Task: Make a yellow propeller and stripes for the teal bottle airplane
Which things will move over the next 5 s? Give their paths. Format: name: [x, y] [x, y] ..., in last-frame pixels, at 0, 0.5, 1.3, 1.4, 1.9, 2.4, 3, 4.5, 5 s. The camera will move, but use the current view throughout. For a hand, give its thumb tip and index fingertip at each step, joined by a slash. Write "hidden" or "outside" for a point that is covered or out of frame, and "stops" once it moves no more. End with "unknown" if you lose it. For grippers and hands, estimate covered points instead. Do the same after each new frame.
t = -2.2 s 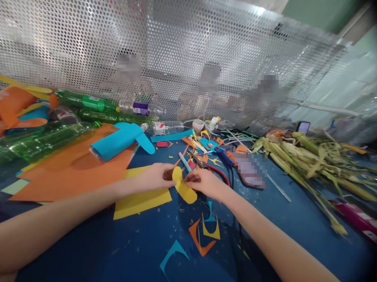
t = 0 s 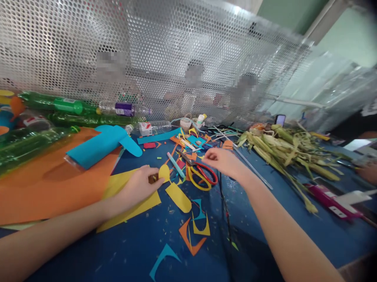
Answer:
blue hot glue gun: [209, 146] [211, 150] [220, 133] [216, 133] [191, 150] [162, 172] [158, 171] [186, 164] [185, 159]
folded yellow paper propeller piece: [164, 173] [163, 173] [159, 169] [159, 168] [156, 165] [156, 167] [149, 168] [152, 169] [154, 162]
left hand: [163, 177]/[154, 184] [161, 175]/[152, 183] [159, 172]/[151, 180] [158, 171]/[149, 179] [155, 167]/[151, 175] [155, 171]/[155, 175] [157, 167]/[159, 156] outside [154, 166]/[147, 173]
right hand: [204, 161]/[206, 162] [213, 154]/[214, 151] [209, 141]/[206, 141] [207, 143]/[203, 143] [193, 152]/[194, 157] [181, 169]/[189, 182] [183, 167]/[189, 181] [189, 156]/[189, 170] [189, 155]/[190, 168]

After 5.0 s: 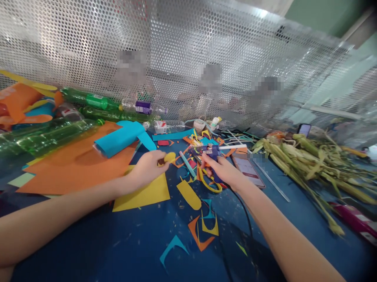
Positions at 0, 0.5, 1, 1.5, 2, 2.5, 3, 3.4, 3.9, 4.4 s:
blue hot glue gun: [211, 152] [212, 151] [200, 159] [194, 163] [194, 163] [194, 163] [197, 160] [196, 160] [194, 164] [194, 163]
right hand: [203, 154]/[203, 167] [204, 153]/[203, 166] [193, 162]/[195, 177] [186, 168]/[190, 181] [186, 168]/[188, 179] [186, 167]/[189, 179] [190, 164]/[195, 178] [189, 165]/[195, 177] [185, 169]/[188, 179] [188, 167]/[190, 178]

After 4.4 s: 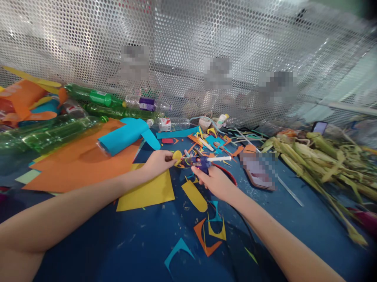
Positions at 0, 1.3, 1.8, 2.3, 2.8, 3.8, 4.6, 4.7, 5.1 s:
blue hot glue gun: [201, 164] [223, 146] [220, 146] stops
folded yellow paper propeller piece: [177, 157] [178, 157] [177, 157] [177, 156] [177, 156] [182, 168] stops
long yellow paper propeller blade: [195, 196] [195, 196] [195, 196] [195, 196] [194, 197] [190, 183] [196, 185] [196, 185] [197, 189]
left hand: [175, 160]/[169, 165] [176, 158]/[167, 163] [176, 158]/[168, 163] [175, 158]/[167, 163] [176, 157]/[167, 162] [181, 170]/[169, 172] [182, 172]/[171, 173] stops
right hand: [193, 167]/[196, 178] [229, 152]/[227, 144] [227, 150]/[222, 141] [234, 158]/[221, 142] [189, 193]/[195, 188] [195, 184]/[189, 181] [195, 183]/[196, 186] [196, 182]/[197, 185] [196, 184]/[192, 182]

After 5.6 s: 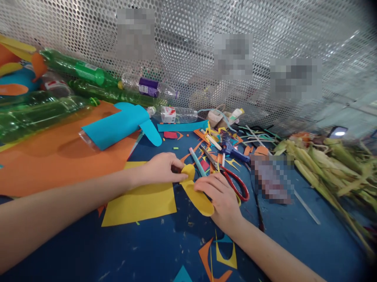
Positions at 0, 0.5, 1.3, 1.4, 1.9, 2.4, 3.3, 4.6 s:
right hand: [198, 190]/[193, 191] [199, 189]/[191, 186] stops

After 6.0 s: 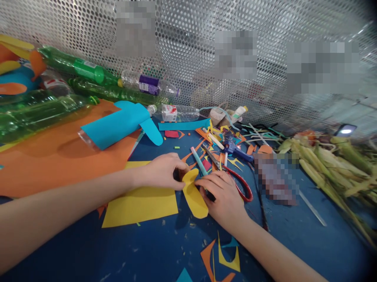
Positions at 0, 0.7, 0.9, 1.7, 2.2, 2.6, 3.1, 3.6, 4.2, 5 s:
folded yellow paper propeller piece: [190, 177] [194, 178] [194, 178] [194, 177] [194, 178] [204, 172] [206, 167] [217, 174] [214, 163] [214, 163]
long yellow paper propeller blade: [196, 201] [186, 211] [186, 211] [186, 210] [186, 209] [191, 197] [190, 195] [201, 200] [204, 198] [202, 201]
left hand: [184, 185]/[181, 181] [183, 185]/[188, 188] [183, 185]/[188, 189] [184, 186]/[184, 186] [181, 185]/[183, 184] [193, 173]/[197, 168] [190, 183]/[194, 170] [205, 183]/[208, 181] [205, 178]/[207, 178] [203, 180]/[203, 176]
right hand: [203, 186]/[195, 185] [198, 190]/[196, 191] [199, 192]/[195, 191] [196, 189]/[196, 189] [196, 189]/[200, 191] [210, 183]/[207, 183] [212, 187]/[208, 181] [221, 189]/[227, 177] [218, 183]/[213, 184] [218, 185]/[222, 178]

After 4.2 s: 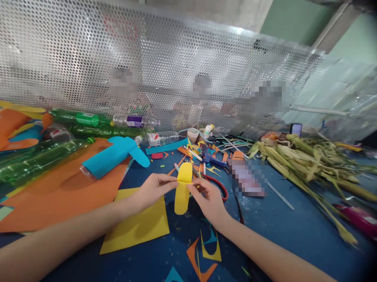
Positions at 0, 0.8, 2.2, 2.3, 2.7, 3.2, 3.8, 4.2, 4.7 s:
long yellow paper propeller blade: [182, 200] [180, 202] [180, 193] [180, 194] [181, 190] [177, 199] [177, 199] [181, 201] [180, 203]
left hand: [179, 184]/[183, 184] [178, 186]/[179, 183] [173, 179]/[177, 178] [174, 179]/[177, 176] [177, 182]/[179, 181] [180, 186]/[179, 184] [179, 181]/[177, 183] [180, 187]/[177, 172] [175, 187]/[180, 186]
right hand: [190, 186]/[188, 188] [190, 187]/[192, 181] [191, 186]/[191, 182] [191, 183]/[192, 181] [190, 183]/[192, 182] [189, 185]/[191, 184] [188, 185]/[189, 184] [188, 190]/[188, 185] [189, 190]/[186, 187]

